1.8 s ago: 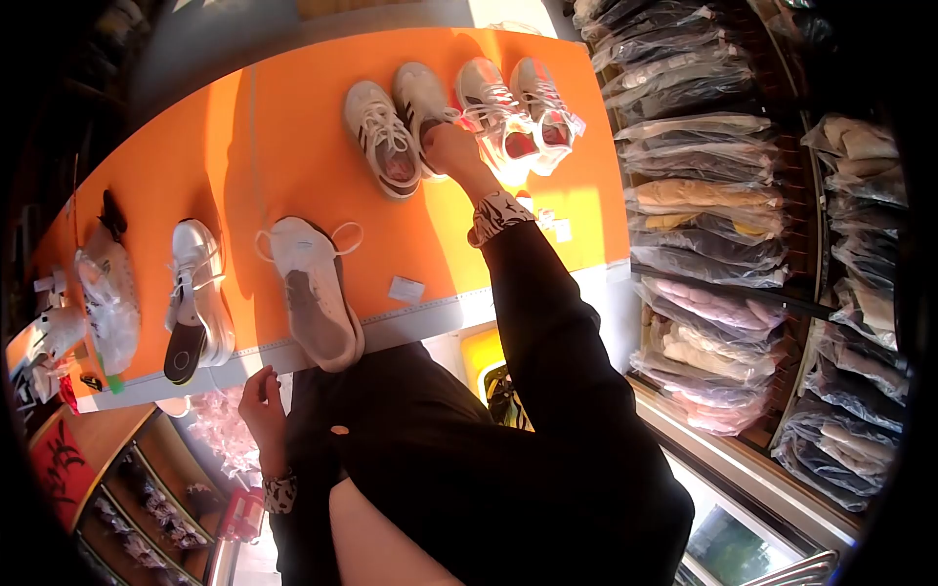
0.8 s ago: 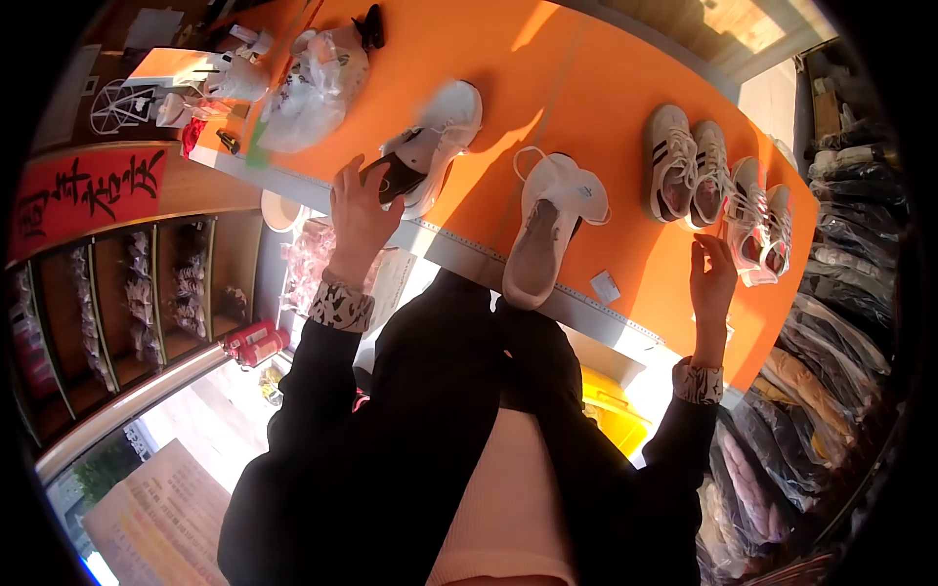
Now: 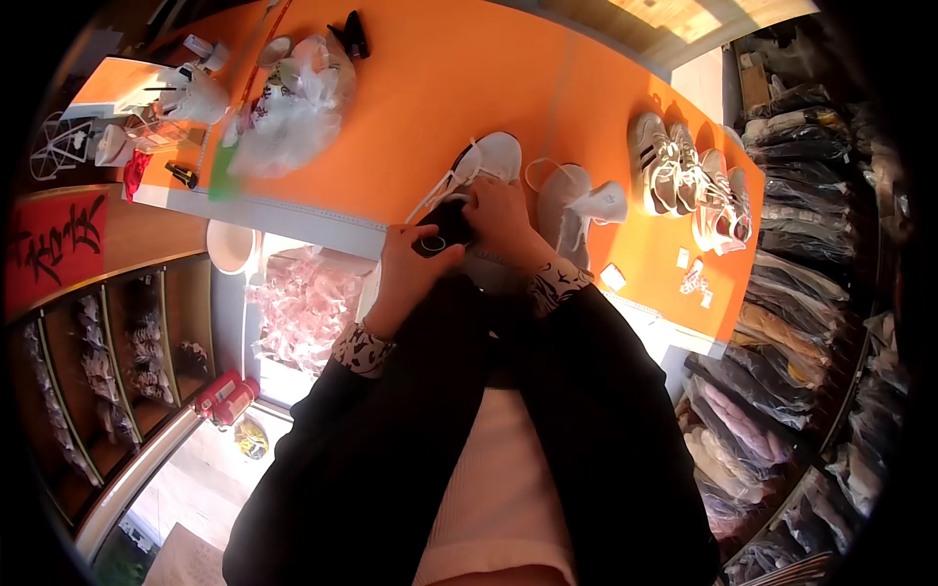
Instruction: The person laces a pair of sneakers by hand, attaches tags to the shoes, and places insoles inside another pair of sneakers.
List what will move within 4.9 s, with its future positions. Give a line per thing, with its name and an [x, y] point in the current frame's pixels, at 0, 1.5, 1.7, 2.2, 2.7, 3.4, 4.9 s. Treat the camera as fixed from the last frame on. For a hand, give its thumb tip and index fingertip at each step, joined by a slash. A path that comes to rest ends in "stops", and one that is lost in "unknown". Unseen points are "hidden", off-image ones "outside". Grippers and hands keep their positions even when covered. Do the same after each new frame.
white sneaker: [484, 183] [492, 188] [494, 189] [493, 190] [495, 177] [509, 165] [508, 175]
black insole with yellow underside: [444, 227] [385, 158] [382, 160] [343, 145] [459, 247] [498, 190] [471, 282]
left hand: [453, 251]/[430, 229] [383, 210]/[363, 172] [375, 210]/[358, 176] [357, 184]/[338, 166] [465, 260]/[467, 245] [496, 225]/[487, 226] [508, 170]/[524, 148]
right hand: [469, 201]/[474, 196] [523, 174]/[520, 181] [532, 165]/[525, 171] [533, 166]/[526, 174] [513, 200]/[530, 185] [515, 207]/[521, 194] [553, 242]/[571, 169]

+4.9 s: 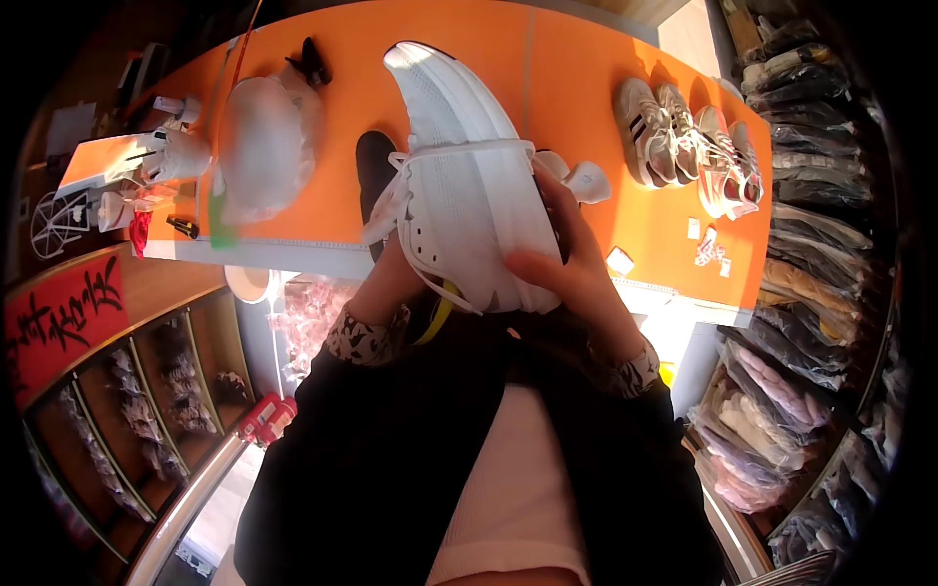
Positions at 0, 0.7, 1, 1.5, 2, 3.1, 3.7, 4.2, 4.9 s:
white sneaker: [466, 190] [469, 197] [469, 196] [495, 197] [476, 213] [507, 199] [506, 199] [499, 208] [495, 227]
black insole with yellow underside: [435, 315] [433, 290] hidden hidden hidden hidden hidden hidden hidden
left hand: [454, 193]/[475, 160] [446, 179]/[474, 165] [489, 217]/[499, 194] [501, 262]/[504, 203] [494, 254]/[495, 200] [471, 221]/[472, 175] [475, 244]/[470, 177] [475, 241]/[473, 177] [445, 220]/[485, 216]
right hand: [511, 263]/[531, 172] [500, 276]/[519, 191] [505, 269]/[516, 192] [547, 235]/[518, 202] [501, 289]/[529, 204] [525, 276]/[554, 198] [547, 310]/[583, 177] [550, 297]/[565, 184] [572, 205]/[514, 199]

